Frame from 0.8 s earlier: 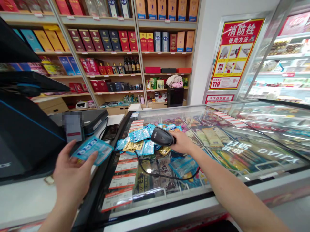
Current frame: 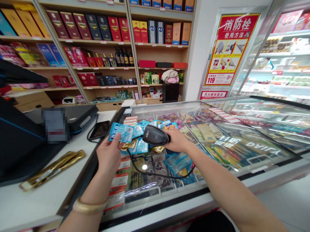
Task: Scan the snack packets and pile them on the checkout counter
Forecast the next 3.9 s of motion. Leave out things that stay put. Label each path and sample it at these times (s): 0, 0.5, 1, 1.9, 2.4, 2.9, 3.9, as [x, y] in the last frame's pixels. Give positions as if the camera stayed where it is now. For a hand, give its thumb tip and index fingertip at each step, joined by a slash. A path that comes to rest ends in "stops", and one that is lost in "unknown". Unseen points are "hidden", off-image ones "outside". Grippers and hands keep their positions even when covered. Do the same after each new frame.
black handheld barcode scanner: [155, 135] [156, 136] [157, 133] [159, 131] [158, 132] [158, 132] [154, 142]
blue snack packet: [121, 133] [121, 133] [127, 134] [128, 173] stops
gold snack packet: [53, 168] [53, 168] [53, 168] [62, 161] hidden hidden [130, 133]
left hand: [121, 133]/[119, 134] [121, 133]/[119, 135] [121, 134]/[124, 132] [56, 162]/[56, 162] unknown

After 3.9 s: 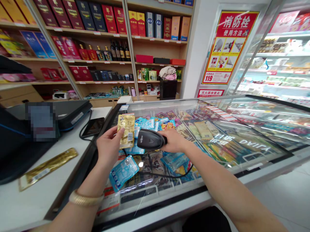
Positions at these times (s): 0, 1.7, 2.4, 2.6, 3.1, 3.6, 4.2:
black handheld barcode scanner: [151, 140] [158, 127] [156, 130] [153, 134] [153, 136] [152, 136] [153, 143]
gold snack packet: [126, 131] [135, 141] [135, 141] [135, 141] [135, 141] [135, 141] hidden
gold snack packet: [48, 168] hidden [119, 125] [127, 127] [126, 129] [126, 129] [132, 143]
right hand: [159, 148]/[156, 144] [161, 137]/[160, 131] [160, 139]/[159, 135] [159, 143]/[158, 138] [159, 145]/[156, 140] [159, 144]/[156, 140] [166, 152]/[157, 141]

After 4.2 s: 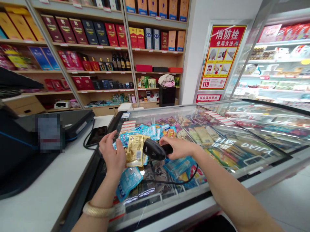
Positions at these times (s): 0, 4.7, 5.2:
black handheld barcode scanner: [156, 150] [155, 166] [155, 166]
blue snack packet: hidden [99, 209] [69, 231]
right hand: [169, 158]/[160, 148] [93, 220]/[107, 226] [74, 231]/[92, 204]

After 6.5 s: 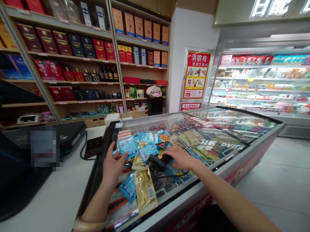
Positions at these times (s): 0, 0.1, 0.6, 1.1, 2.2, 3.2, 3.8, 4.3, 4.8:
black handheld barcode scanner: [158, 162] [158, 161] [159, 162] [159, 162] [150, 153] [150, 150] [151, 146] stops
blue snack packet: [127, 147] [127, 147] [129, 142] [129, 143] [122, 146] [127, 146] [125, 146] [66, 176] [77, 166]
blue snack packet: [148, 152] [148, 152] [148, 152] [149, 151] [154, 169] stops
left hand: [128, 152]/[118, 143] [127, 153]/[122, 147] [128, 145]/[124, 144] [124, 145]/[120, 144] [122, 146]/[115, 146] [124, 146]/[117, 145] [122, 146]/[112, 145] [64, 182]/[57, 181] [79, 171]/[67, 176]
right hand: [175, 163]/[163, 156] [173, 162]/[162, 156] [146, 156]/[146, 154] [164, 149]/[156, 146] [159, 158]/[151, 152] [157, 158]/[152, 152] [157, 155]/[156, 151] stops

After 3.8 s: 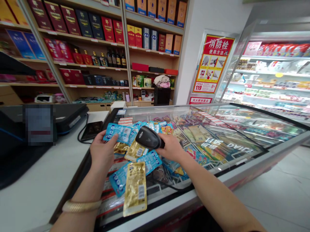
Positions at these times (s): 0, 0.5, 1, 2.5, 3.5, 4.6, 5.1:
gold snack packet: [136, 188] [136, 188] [136, 188] [134, 186] [125, 133] [124, 133] [84, 139]
blue snack packet: [118, 133] [49, 158] [65, 149] [64, 150] [64, 150] [64, 150] hidden
left hand: [117, 134]/[108, 131] [54, 163]/[46, 161] [72, 153]/[58, 157] [133, 194]/[124, 193] [124, 135]/[122, 133] [123, 136]/[122, 134] [82, 139]/[78, 137]

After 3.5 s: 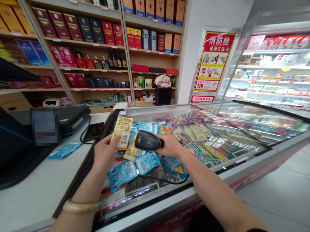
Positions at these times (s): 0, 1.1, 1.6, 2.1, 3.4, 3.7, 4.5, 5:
black handheld barcode scanner: [148, 141] [148, 142] [151, 139] [151, 141] [152, 134] [153, 134] [151, 138] [151, 138]
blue snack packet: [123, 175] [123, 175] [123, 175] [123, 175] [119, 169] [127, 137] stops
gold snack packet: [122, 133] [121, 133] [84, 139] hidden [57, 154] stops
left hand: [121, 135]/[121, 133] [120, 136]/[120, 134] [82, 140]/[79, 138] unknown
right hand: [155, 149]/[152, 145] [155, 150]/[152, 145] [156, 149]/[153, 144] [155, 149]/[154, 145] [157, 142]/[156, 138] [157, 143]/[156, 138] [157, 146]/[155, 143] [156, 147]/[154, 142]

